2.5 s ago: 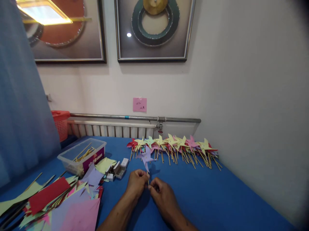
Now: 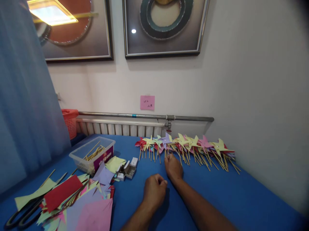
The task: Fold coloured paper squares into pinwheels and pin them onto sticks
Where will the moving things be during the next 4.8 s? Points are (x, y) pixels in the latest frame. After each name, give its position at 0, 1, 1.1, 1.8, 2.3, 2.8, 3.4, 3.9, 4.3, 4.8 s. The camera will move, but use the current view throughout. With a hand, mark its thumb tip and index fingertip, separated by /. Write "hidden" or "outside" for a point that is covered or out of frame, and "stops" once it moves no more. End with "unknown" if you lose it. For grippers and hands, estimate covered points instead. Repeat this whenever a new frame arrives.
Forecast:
purple paper square with diagonal cuts: (103, 175) (102, 166) (102, 167) (108, 158) (171, 178) (174, 182) (168, 187) (170, 188) stops
left hand: (165, 181)/(165, 185) (109, 176)/(109, 172) (110, 176)/(109, 172) (99, 159)/(99, 159) (171, 182)/(171, 188) (158, 172)/(157, 171) (163, 174)/(157, 176) (158, 176)/(159, 178) (161, 180)/(165, 183) (163, 181)/(164, 186)
right hand: (167, 157)/(166, 159) (163, 186)/(165, 197) (163, 186)/(165, 197) (162, 188)/(164, 200) (175, 177)/(167, 180) (174, 175)/(169, 174) (166, 182)/(163, 178) (168, 182)/(163, 180) (170, 178)/(165, 183) (167, 181)/(164, 181)

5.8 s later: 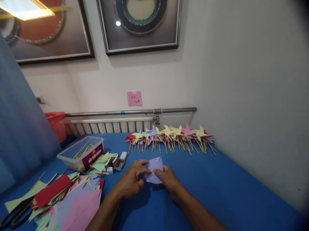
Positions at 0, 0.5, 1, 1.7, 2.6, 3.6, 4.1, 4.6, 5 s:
left hand: (142, 181)/(152, 175) (149, 172)/(150, 175) (147, 170)/(148, 173) (149, 168)/(146, 168) (148, 170)/(145, 173) (148, 173)/(145, 174) stops

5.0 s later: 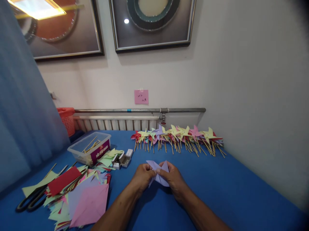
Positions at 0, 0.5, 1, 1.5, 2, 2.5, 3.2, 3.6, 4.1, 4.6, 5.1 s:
purple paper square with diagonal cuts: (158, 173) (158, 173) (157, 173) (157, 173) (158, 172) (157, 171) (151, 168) (151, 168) (153, 169) (155, 170) (156, 172)
left hand: (157, 172)/(153, 173) (157, 173)/(153, 173) (155, 173)/(152, 173) (156, 173)/(153, 173) (156, 171)/(154, 173) (154, 171)/(151, 172) (148, 169)/(145, 168) (148, 169)/(146, 169) (151, 169)/(148, 170) (153, 170)/(150, 172) (157, 172)/(153, 173)
right hand: (156, 168)/(159, 167) (156, 168)/(159, 167) (156, 166)/(158, 169) (155, 167)/(158, 169) (156, 167)/(159, 168) (157, 165)/(158, 164) (159, 170)/(154, 169) (157, 169)/(154, 167) (156, 167)/(156, 161) (154, 167)/(156, 165) (155, 167)/(156, 170)

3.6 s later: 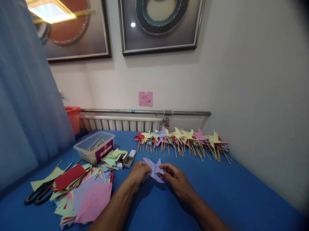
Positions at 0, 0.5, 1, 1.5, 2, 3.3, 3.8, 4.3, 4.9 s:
purple paper square with diagonal cuts: (154, 169) (156, 171) (158, 172) (159, 174) (160, 173) (160, 171) stops
left hand: (151, 170)/(149, 171) (154, 171)/(151, 172) (157, 172)/(154, 174) (160, 174)/(156, 175) (161, 173)/(157, 175) (160, 171)/(156, 173) (161, 171)/(155, 173) (140, 160)/(141, 165) (121, 160)/(122, 162)

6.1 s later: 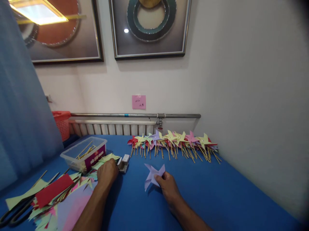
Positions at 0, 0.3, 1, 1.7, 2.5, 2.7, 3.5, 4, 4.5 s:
left hand: (113, 165)/(114, 165) (112, 165)/(113, 165) (116, 159)/(116, 161) (149, 174)/(152, 176) (153, 173)/(155, 175) (153, 173)/(154, 175) (154, 173)/(151, 173) stops

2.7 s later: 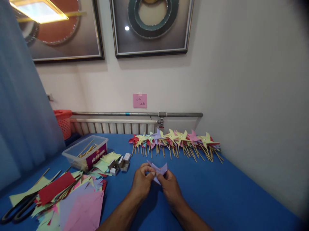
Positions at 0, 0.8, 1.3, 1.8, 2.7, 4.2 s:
left hand: (154, 172)/(156, 174) (155, 172)/(152, 173) (155, 172)/(151, 173) (153, 173)/(151, 173) (153, 168)/(149, 167) (155, 175)/(152, 177)

